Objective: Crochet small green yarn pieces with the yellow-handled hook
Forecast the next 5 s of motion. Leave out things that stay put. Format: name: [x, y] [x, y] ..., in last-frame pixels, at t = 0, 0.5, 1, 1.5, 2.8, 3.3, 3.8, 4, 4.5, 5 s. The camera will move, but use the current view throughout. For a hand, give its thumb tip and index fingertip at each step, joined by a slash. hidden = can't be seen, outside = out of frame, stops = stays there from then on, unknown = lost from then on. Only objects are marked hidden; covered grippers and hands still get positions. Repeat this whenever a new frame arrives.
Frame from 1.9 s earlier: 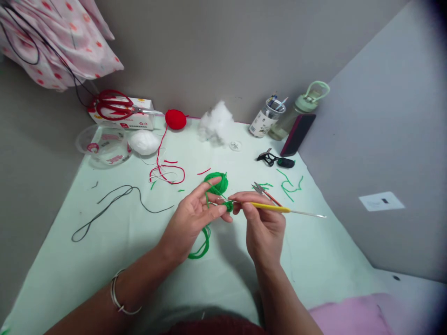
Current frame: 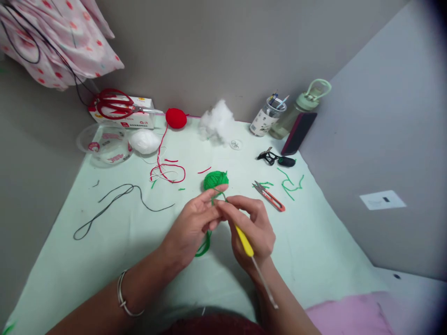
yellow-handled crochet hook: [243, 239] [268, 201] [269, 198] [282, 209] [269, 212] [282, 206] [283, 210] [292, 211] [319, 230] [307, 225]
small green crochet piece: hidden [227, 210] [229, 207] [227, 207] [228, 210] [224, 207] [234, 212] [238, 214] [240, 229] [239, 235]
left hand: [232, 204]/[231, 188] [230, 205]/[232, 188] [232, 201]/[233, 188] [230, 204]/[230, 186] [229, 205]/[230, 183] [229, 204]/[232, 188] [239, 210]/[236, 191] [239, 213]/[238, 196] [243, 225]/[246, 202] [242, 230]/[242, 202]
right hand: [229, 212]/[221, 203] [248, 198]/[241, 199] [252, 196]/[242, 197] [256, 205]/[244, 203] [246, 203]/[238, 204] [261, 201]/[249, 201] [259, 205]/[249, 205] [269, 206]/[258, 208] [285, 223]/[269, 226] [288, 219]/[272, 225]

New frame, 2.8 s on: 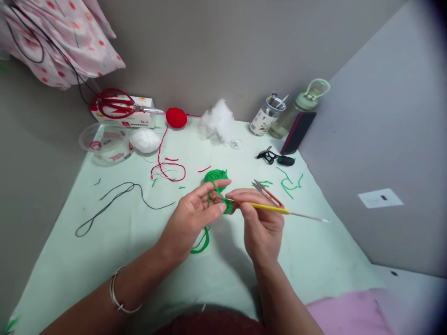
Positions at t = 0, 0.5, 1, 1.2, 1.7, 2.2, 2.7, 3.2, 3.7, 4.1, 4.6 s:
yellow-handled crochet hook: [267, 207] [280, 201] [280, 206] [289, 206] [314, 223] [303, 219] [301, 215] [275, 262] [252, 261] [275, 219] [279, 203]
small green crochet piece: [228, 207] [223, 203] [233, 208] [237, 209] [239, 224] [238, 230] [238, 228] [236, 230] [233, 223] [231, 218] [232, 217]
left hand: [229, 201]/[230, 180] [228, 200]/[231, 185] [238, 206]/[235, 188] [238, 208]/[237, 192] [241, 219]/[244, 198] [241, 224]/[240, 198] [240, 222]/[240, 199] [240, 216]/[238, 197] [239, 215]/[234, 193] [238, 219]/[233, 194] [234, 209]/[236, 199]
right hand: [245, 200]/[237, 200] [259, 197]/[248, 197] [257, 201]/[247, 201] [267, 202]/[256, 204] [282, 218]/[267, 220] [285, 213]/[270, 219] [278, 213]/[262, 219] [247, 229]/[238, 227] [236, 224]/[228, 220] [248, 209]/[239, 209] [265, 203]/[253, 209]

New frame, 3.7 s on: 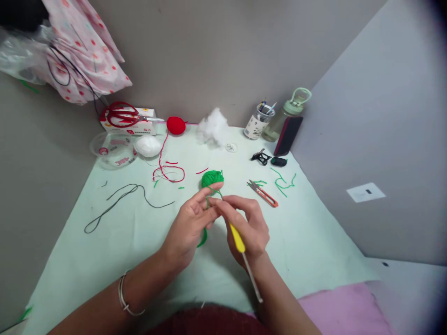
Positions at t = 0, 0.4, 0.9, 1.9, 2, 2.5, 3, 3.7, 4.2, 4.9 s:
yellow-handled crochet hook: [237, 237] [255, 202] [259, 190] [258, 208] [245, 228] [258, 200] [265, 193] [271, 199] [271, 206] [264, 192]
small green crochet piece: [222, 208] [221, 205] [222, 204] [221, 204] [220, 207] [220, 200] [221, 203] [219, 200] [217, 200] [224, 208]
right hand: [225, 210]/[217, 205] [235, 197]/[226, 196] [248, 191]/[238, 196] [233, 202]/[223, 199] [225, 208]/[216, 201] [235, 197]/[227, 195] [249, 193]/[238, 198] [249, 197]/[236, 196] [241, 200]/[234, 196] [251, 191]/[241, 196]

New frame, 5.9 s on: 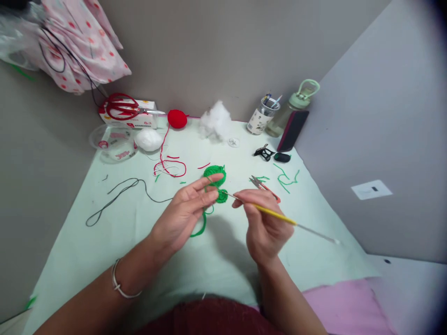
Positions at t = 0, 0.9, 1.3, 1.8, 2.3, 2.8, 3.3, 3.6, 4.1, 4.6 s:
yellow-handled crochet hook: [272, 213] [244, 235] [264, 199] [269, 189] [267, 198] [274, 194] [274, 214] [261, 229] [235, 241] [275, 201]
left hand: [224, 192]/[225, 177] [232, 196]/[228, 177] [231, 196]/[229, 180] [228, 196]/[236, 181] [229, 196]/[226, 181] [226, 193]/[229, 183] [224, 194]/[225, 183] [226, 197]/[225, 181] [226, 194]/[225, 179] [222, 194]/[225, 177]
right hand: [242, 201]/[233, 196] [231, 204]/[224, 197] [243, 194]/[234, 193] [257, 187]/[247, 191] [245, 193]/[237, 192] [255, 192]/[244, 194] [247, 203]/[236, 200] [239, 206]/[227, 204] [225, 209]/[215, 202] [253, 196]/[244, 196]

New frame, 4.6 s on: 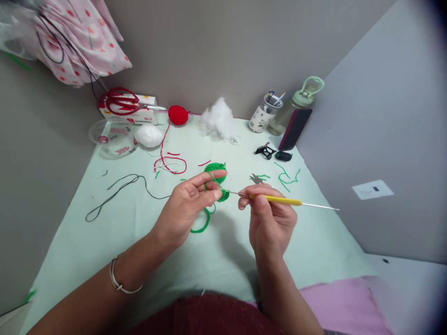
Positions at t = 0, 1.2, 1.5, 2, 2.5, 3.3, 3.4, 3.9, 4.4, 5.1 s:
yellow-handled crochet hook: [279, 199] [271, 186] [266, 197] [281, 199] [265, 197] [283, 204] [279, 214] [283, 197] [290, 195] [276, 187]
small green crochet piece: [223, 195] [224, 201] [228, 200] [220, 191] [230, 197] [226, 198] [226, 198] [227, 196] [224, 190] [233, 196]
left hand: [224, 191]/[227, 174] [234, 201]/[240, 183] [236, 202]/[235, 179] [226, 188]/[226, 172] [234, 192]/[232, 173] [229, 196]/[231, 177] [227, 197]/[231, 178] [230, 191]/[231, 173] [230, 187]/[233, 179] [233, 190]/[234, 178]
right hand: [256, 194]/[247, 193] [260, 185]/[249, 190] [244, 194]/[236, 192] [251, 194]/[245, 189] [245, 191]/[239, 188] [254, 198]/[244, 193] [249, 203]/[239, 197] [258, 191]/[248, 191] [260, 190]/[252, 187] [262, 184]/[252, 188]

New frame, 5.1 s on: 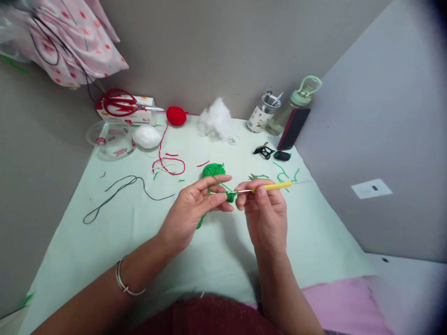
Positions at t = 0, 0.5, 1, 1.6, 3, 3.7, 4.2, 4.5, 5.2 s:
yellow-handled crochet hook: [272, 187] [273, 219] [270, 195] [267, 195] [276, 195] [266, 196] [277, 188] [281, 203] [240, 234]
right hand: [258, 184]/[249, 189] [243, 205]/[233, 200] [250, 189]/[240, 189] [245, 190]/[237, 187] [255, 191]/[245, 188] [244, 190]/[236, 187] [260, 186]/[249, 190] [255, 196]/[243, 193] [231, 205]/[219, 201]

